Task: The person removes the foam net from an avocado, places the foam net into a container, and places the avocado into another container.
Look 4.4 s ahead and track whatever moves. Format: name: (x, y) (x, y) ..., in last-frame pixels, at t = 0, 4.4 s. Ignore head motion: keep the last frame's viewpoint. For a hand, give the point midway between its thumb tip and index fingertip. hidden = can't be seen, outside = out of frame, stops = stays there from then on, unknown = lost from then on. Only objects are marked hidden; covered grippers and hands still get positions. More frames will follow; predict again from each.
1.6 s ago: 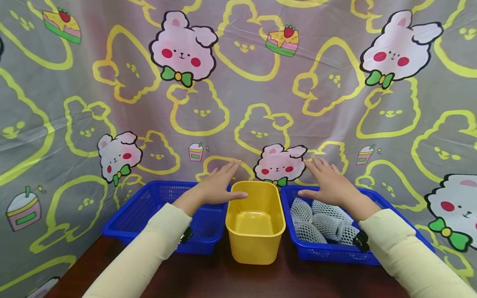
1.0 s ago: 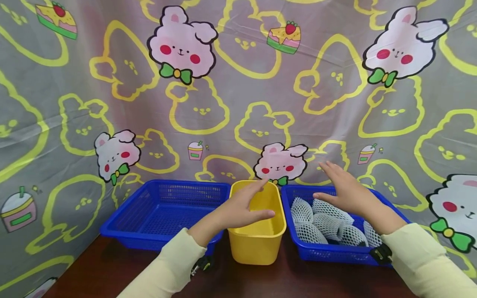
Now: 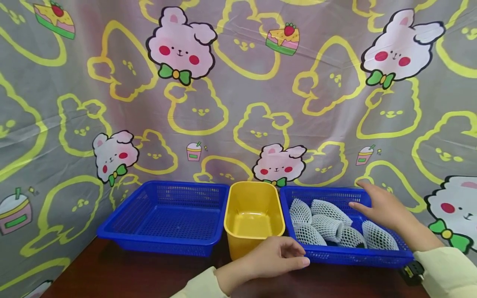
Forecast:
white foam net: (379, 237) (373, 216)
dark green avocado: (380, 238) (373, 217)
left hand: (307, 262) (303, 250)
right hand: (354, 194) (372, 215)

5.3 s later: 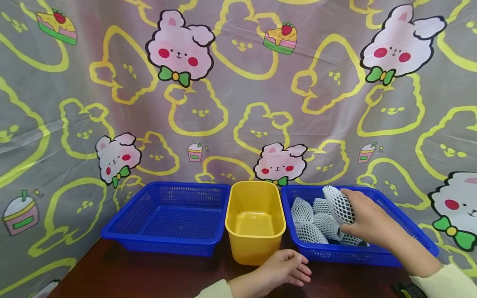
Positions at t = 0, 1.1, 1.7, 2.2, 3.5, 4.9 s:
white foam net: (340, 207) (300, 240) (279, 264) (264, 282) (259, 286) (265, 283)
dark green avocado: (341, 209) (303, 243) (282, 266) (268, 285) (263, 288) (267, 285)
left hand: (306, 262) (272, 267) (254, 273) (242, 273) (240, 287) (245, 281)
right hand: (342, 209) (300, 243) (279, 268) (264, 283) (260, 287) (271, 288)

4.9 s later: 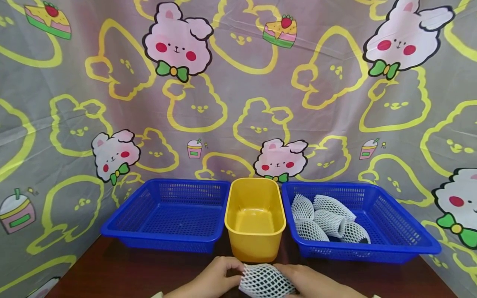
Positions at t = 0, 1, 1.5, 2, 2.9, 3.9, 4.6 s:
dark green avocado: (266, 283) (265, 283) (264, 283) (260, 280) (248, 275) (242, 276) (242, 277)
left hand: (244, 279) (253, 284) (259, 284) (256, 283) (245, 280) (241, 282) (240, 284)

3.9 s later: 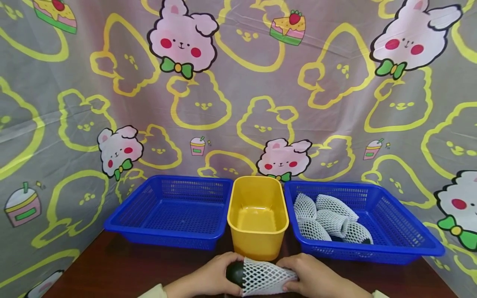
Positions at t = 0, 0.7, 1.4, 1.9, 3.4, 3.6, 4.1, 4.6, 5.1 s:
white foam net: (266, 277) (264, 277) (265, 277) (275, 273) (256, 199) (256, 197) (254, 200) (256, 205) (256, 209)
dark green avocado: (245, 274) (244, 275) (239, 274) (233, 268) hidden (225, 264) stops
left hand: (244, 280) (243, 282) (239, 279) (231, 272) unknown
right hand: (276, 283) (277, 282) (280, 284) (288, 281) (268, 210) (264, 206) (259, 207) (258, 208) (257, 213)

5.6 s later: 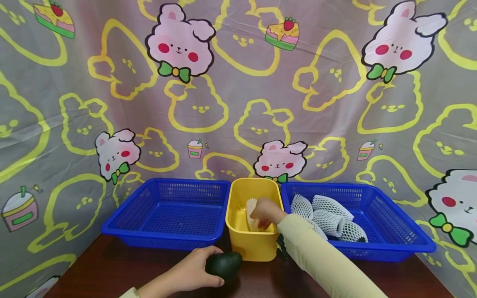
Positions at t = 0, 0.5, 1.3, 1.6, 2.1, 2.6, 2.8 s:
dark green avocado: (223, 265) (221, 263) (219, 260) (215, 253) (204, 234) (188, 215) (181, 212)
right hand: (253, 217) (254, 218) (250, 214) (248, 209) (242, 210) (227, 226) (221, 237)

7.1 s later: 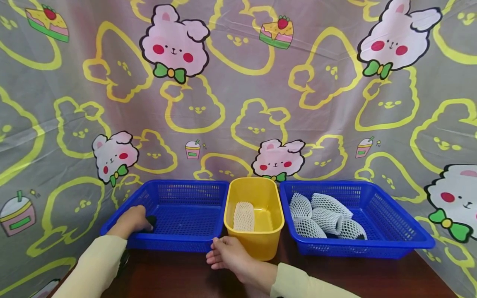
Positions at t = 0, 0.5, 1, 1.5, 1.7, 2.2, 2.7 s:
right hand: (211, 245) (216, 247) (231, 237) (253, 216) (264, 210) (292, 197) (318, 191)

